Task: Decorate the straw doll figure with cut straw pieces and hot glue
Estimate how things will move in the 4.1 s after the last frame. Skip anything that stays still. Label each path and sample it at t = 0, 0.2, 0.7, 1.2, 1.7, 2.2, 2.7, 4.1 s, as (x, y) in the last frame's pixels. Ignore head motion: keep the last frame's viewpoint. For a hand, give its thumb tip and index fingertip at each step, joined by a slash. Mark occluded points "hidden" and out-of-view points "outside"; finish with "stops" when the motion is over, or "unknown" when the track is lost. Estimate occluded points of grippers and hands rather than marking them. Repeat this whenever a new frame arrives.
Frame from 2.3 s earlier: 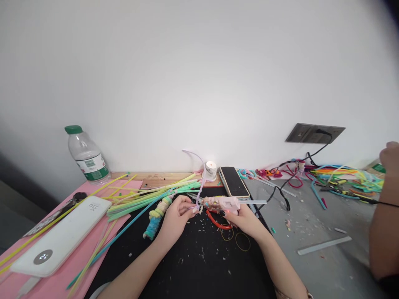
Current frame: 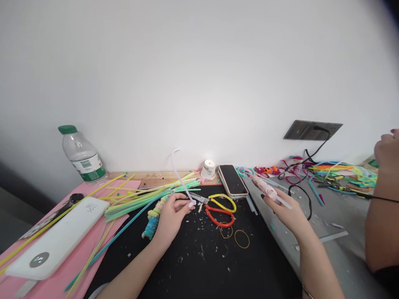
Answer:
pink hot glue gun: (261, 196) (267, 195) (268, 202) stops
lilac straw doll figure with long stem: (192, 201) (192, 200) (198, 205) (202, 209) (200, 208) (197, 205) (194, 204) (192, 200)
left hand: (194, 202)/(186, 199) (194, 202)/(187, 199) (197, 209)/(195, 204) (199, 213)/(201, 208) (198, 211)/(197, 212) (195, 205)/(193, 204) (195, 201)/(192, 200) (190, 198)/(191, 195)

